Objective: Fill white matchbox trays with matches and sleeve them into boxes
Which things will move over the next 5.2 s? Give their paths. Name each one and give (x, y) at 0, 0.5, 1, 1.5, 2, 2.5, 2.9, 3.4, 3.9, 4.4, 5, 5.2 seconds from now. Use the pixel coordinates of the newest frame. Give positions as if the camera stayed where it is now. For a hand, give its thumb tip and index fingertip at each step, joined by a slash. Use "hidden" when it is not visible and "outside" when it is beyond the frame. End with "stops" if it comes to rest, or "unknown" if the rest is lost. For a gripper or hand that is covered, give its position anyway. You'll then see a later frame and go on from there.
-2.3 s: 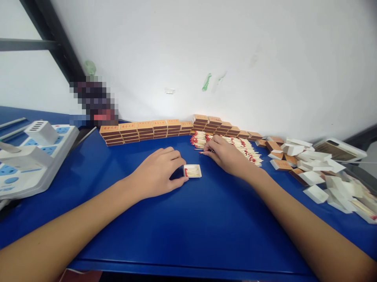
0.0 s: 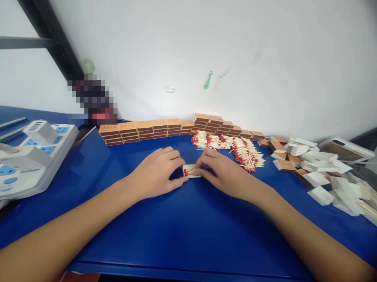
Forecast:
red-tipped wooden match: hidden (201, 149) (201, 149) (202, 151) (202, 151) (191, 166) hidden hidden hidden hidden hidden hidden
red-tipped wooden match: hidden hidden hidden hidden hidden hidden hidden (201, 148) (201, 151) (189, 168) hidden hidden
right hand: (198, 167)/(198, 171) (205, 148)/(203, 151) (206, 150)/(207, 153) (207, 150)/(208, 154) (208, 150)/(208, 153) (198, 163)/(198, 167) (204, 154)/(205, 156) (207, 148)/(207, 150) (208, 150)/(207, 154) (196, 165)/(195, 171) (221, 147)/(221, 150) (213, 148)/(220, 153)

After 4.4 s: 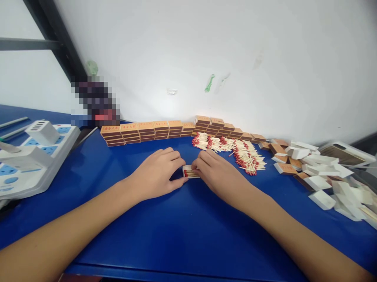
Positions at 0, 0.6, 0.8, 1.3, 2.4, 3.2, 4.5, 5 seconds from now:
red-tipped wooden match: hidden hidden hidden (215, 151) (205, 150) (205, 149) (193, 171) (193, 171)
right hand: (197, 167)/(195, 173) (222, 149)/(222, 152) (214, 150)/(221, 155) (218, 150)/(219, 152) (214, 149)/(215, 153) (214, 151)/(213, 154) (199, 167)/(201, 171) (203, 158)/(203, 163)

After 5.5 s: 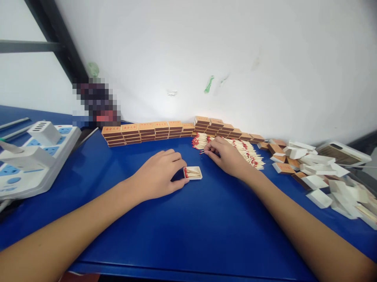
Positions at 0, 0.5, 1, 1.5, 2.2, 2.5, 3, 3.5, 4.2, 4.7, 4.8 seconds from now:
red-tipped wooden match: (203, 151) (202, 151) (201, 156) (191, 169) hidden hidden hidden hidden hidden hidden hidden
red-tipped wooden match: hidden hidden hidden hidden hidden hidden hidden (204, 160) (209, 167) stops
red-tipped wooden match: hidden hidden hidden hidden hidden hidden hidden hidden (206, 156) (206, 164) (206, 164)
right hand: (207, 151)/(207, 153) (208, 151)/(208, 153) (207, 154)/(207, 157) (197, 168)/(196, 172) (205, 158)/(205, 162) (220, 151)/(222, 153) (213, 150)/(210, 153) (206, 158)/(203, 161) (211, 155)/(209, 156) (209, 164)/(210, 166) (208, 167)/(210, 168)

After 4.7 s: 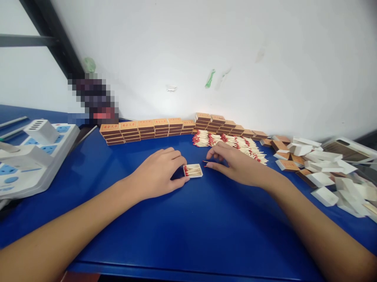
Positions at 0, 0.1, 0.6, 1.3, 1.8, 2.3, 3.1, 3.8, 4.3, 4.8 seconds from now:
red-tipped wooden match: (208, 166) (208, 166) (208, 165) (191, 167) hidden hidden hidden hidden hidden hidden
red-tipped wooden match: (207, 161) (207, 161) hidden hidden (201, 163) (193, 171) (194, 171) (194, 170) hidden hidden
right hand: (210, 162)/(211, 164) (209, 164)/(210, 166) (209, 163)/(211, 165) (196, 165)/(196, 167) (205, 164)/(207, 168) (200, 167)/(199, 172) (203, 171)/(202, 173) (199, 168)/(198, 170) (219, 147)/(223, 153) (217, 151)/(221, 156)

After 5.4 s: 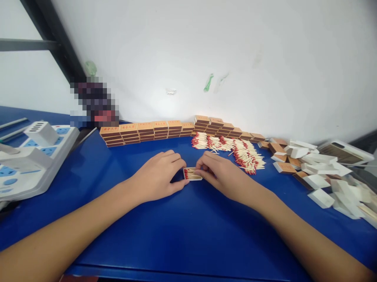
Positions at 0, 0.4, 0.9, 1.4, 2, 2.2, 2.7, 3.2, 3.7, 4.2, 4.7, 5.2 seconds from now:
red-tipped wooden match: hidden (215, 154) (214, 155) (208, 157) (193, 170) hidden hidden hidden hidden hidden hidden hidden
red-tipped wooden match: hidden hidden hidden hidden hidden hidden (200, 153) (200, 154) (201, 155) (192, 168) hidden hidden
right hand: (198, 169)/(201, 173) (221, 153)/(221, 155) (217, 154)/(218, 155) (214, 156)/(215, 160) (199, 163)/(201, 165) (207, 150)/(205, 152) (205, 152)/(207, 155) (205, 154)/(206, 155) (205, 155)/(208, 158) (198, 167)/(198, 168) (204, 150)/(200, 149) (203, 150)/(200, 152)

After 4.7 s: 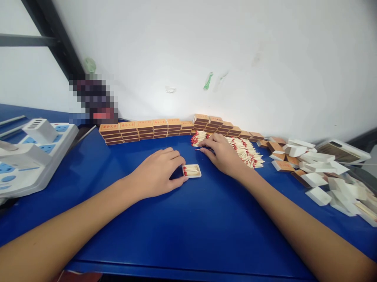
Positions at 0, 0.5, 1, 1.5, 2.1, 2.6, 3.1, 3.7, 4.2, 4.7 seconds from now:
red-tipped wooden match: (200, 148) (198, 149) (199, 152) (201, 155) (201, 156) (197, 160) (190, 167) hidden hidden hidden
right hand: (202, 148)/(199, 148) (202, 148)/(199, 151) (204, 151)/(206, 154) (205, 159)/(207, 160) (205, 155)/(206, 155) (201, 158)/(202, 162) (191, 169)/(192, 171) (208, 149)/(203, 150) (201, 149)/(200, 150) (212, 140)/(210, 147)

